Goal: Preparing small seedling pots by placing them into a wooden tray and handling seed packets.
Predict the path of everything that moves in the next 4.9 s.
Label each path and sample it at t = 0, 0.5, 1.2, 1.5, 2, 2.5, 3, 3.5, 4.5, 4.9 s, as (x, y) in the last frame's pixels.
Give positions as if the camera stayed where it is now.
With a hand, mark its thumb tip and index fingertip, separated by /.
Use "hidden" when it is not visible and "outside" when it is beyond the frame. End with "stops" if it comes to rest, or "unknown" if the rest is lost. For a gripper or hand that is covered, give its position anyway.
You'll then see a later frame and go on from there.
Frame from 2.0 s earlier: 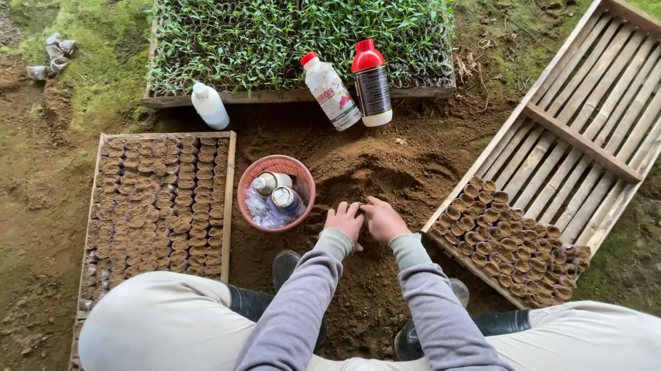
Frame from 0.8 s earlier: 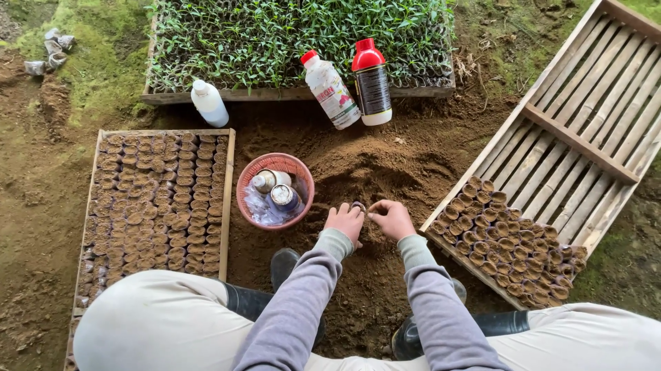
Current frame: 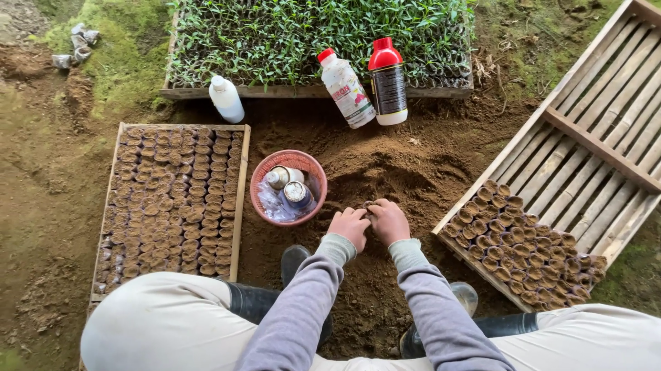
small soil-filled plastic seedling pot: (368, 208) (371, 213) (372, 218) (371, 216) (367, 216) (368, 217) (367, 216) (355, 209) (367, 213) (377, 219)
left hand: (363, 236)/(365, 227) (351, 201)/(371, 211) (366, 197)/(381, 208) (364, 197)/(375, 207) (359, 195)/(375, 210) (363, 194)/(374, 205) (361, 195)/(371, 206) (344, 191)/(359, 210) (351, 191)/(373, 212) (363, 196)/(386, 217)
right hand: (370, 216)/(369, 209) (379, 216)/(376, 212) (378, 227)/(377, 216) (371, 233)/(370, 217) (376, 226)/(375, 218) (373, 230)/(372, 215) (366, 233)/(365, 212) (387, 204)/(387, 189) (423, 169)/(406, 185) (423, 172)/(401, 204)

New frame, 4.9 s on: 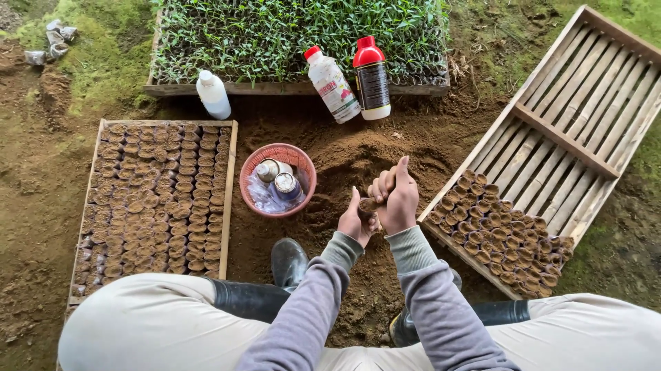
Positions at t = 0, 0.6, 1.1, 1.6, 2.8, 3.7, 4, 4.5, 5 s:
left hand: (353, 187)/(375, 206) (353, 187)/(373, 203) (352, 183)/(371, 202) (357, 185)/(369, 207) (356, 185)/(369, 208) (343, 180)/(361, 202) (344, 181)/(362, 201) (351, 182)/(374, 203) (345, 187)/(359, 207)
right hand: (410, 157)/(391, 188) (401, 158)/(386, 190) (362, 203)/(364, 178) (360, 208)/(363, 180) (362, 206)/(366, 179) (361, 206)/(359, 199) (363, 210)/(358, 199) (367, 219)/(366, 191) (359, 221)/(357, 201)

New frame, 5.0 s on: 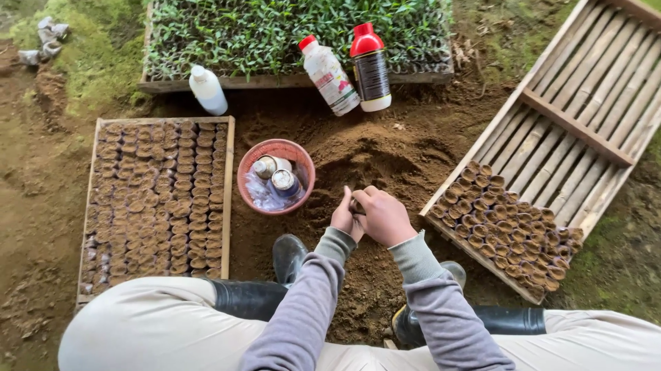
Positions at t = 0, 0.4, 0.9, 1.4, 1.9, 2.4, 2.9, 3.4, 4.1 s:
small soil-filled plastic seedling pot: (356, 205) (355, 204) (366, 206) (456, 190) (557, 215) (577, 207) (570, 217) (569, 215) hidden
left hand: (344, 183)/(359, 204) (350, 194)/(358, 200) (361, 195)/(373, 194) (477, 329)/(475, 308) (477, 359)/(485, 316) (482, 345)/(483, 316) (482, 345)/(481, 316) (482, 345)/(481, 316) (442, 304)/(434, 269)
right hand: (358, 218)/(357, 199) (356, 215)/(356, 198) (368, 209)/(368, 195) (450, 189)/(450, 185) (542, 214)/(546, 205) (569, 209)/(569, 203) (566, 221)/(559, 209) (568, 215)/(559, 206) (422, 201)/(414, 188)

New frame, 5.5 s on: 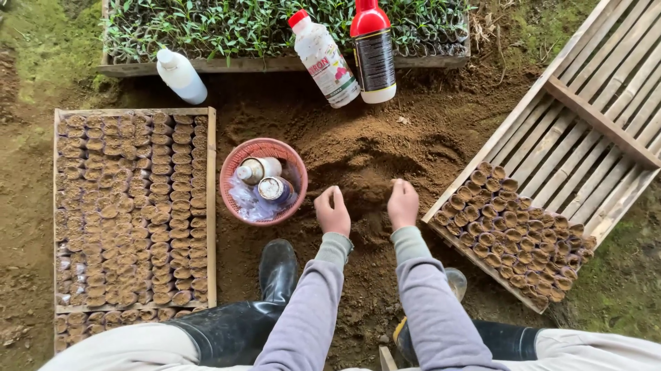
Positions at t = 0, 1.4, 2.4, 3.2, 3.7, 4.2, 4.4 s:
small clear plastic seedling pot: hidden hidden (267, 207) (367, 226) (378, 222) (373, 217) (371, 216)
left hand: (335, 189)/(335, 187) (320, 210)/(317, 215) (276, 213)/(265, 191) (346, 240)/(356, 219) (359, 256)/(373, 241) (362, 258)/(380, 233) (359, 258)/(374, 227)
right hand: (398, 180)/(391, 180) (358, 207)/(361, 203) (389, 188)/(360, 216) (374, 214)/(369, 218) (388, 200)/(383, 205) (380, 200)/(377, 205) (375, 201)/(373, 206)

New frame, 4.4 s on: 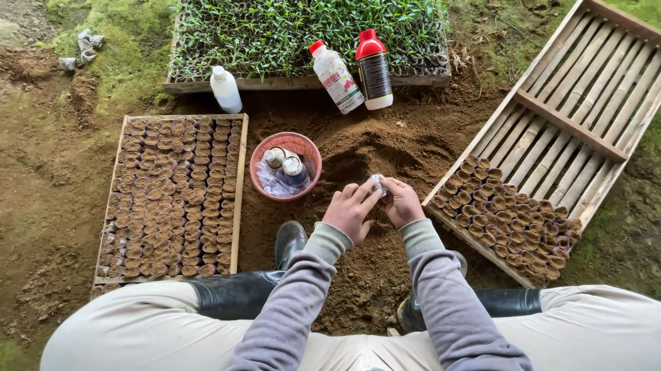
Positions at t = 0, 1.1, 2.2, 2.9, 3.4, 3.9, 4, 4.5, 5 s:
small clear plastic seedling pot: (377, 185) (361, 190) (353, 179) (361, 182) (365, 183) (370, 185) stops
left hand: (368, 223)/(379, 190) (365, 244)/(362, 200) (355, 216)/(355, 190) (359, 218)/(366, 191) (364, 198)/(371, 193) (363, 200)/(369, 196) (362, 202)/(368, 199) (358, 202)/(366, 192) (359, 210)/(369, 192)
right hand: (381, 174)/(379, 180) (378, 195)/(376, 198) (358, 191)/(366, 165) (390, 158)/(383, 163) (399, 142)/(378, 161) (381, 199)/(369, 187) (378, 204)/(369, 190) (370, 215)/(385, 196) (370, 210)/(375, 202)

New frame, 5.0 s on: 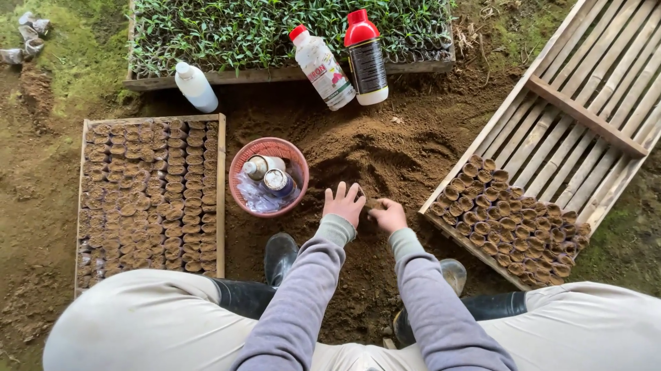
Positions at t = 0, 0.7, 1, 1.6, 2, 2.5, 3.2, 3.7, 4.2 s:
small clear plastic seedling pot: (360, 196) (361, 196) (360, 196) (357, 190) (358, 198) (359, 200) (343, 196) (334, 192) (341, 193)
left hand: (352, 220)/(363, 199) (353, 211)/(361, 205) (353, 210)/(360, 204) (341, 207)/(342, 194) (346, 182)/(366, 191) (350, 178)/(368, 191) (328, 179)/(350, 191) (319, 177)/(340, 191) (323, 176)/(351, 185)
right hand: (365, 213)/(369, 203) (371, 203)/(360, 197) (363, 203)/(359, 196) (358, 198)/(364, 200) (363, 208)/(362, 204) (360, 216)/(359, 205) (373, 199)/(377, 192) (374, 187)/(381, 183) (360, 211)/(359, 200)

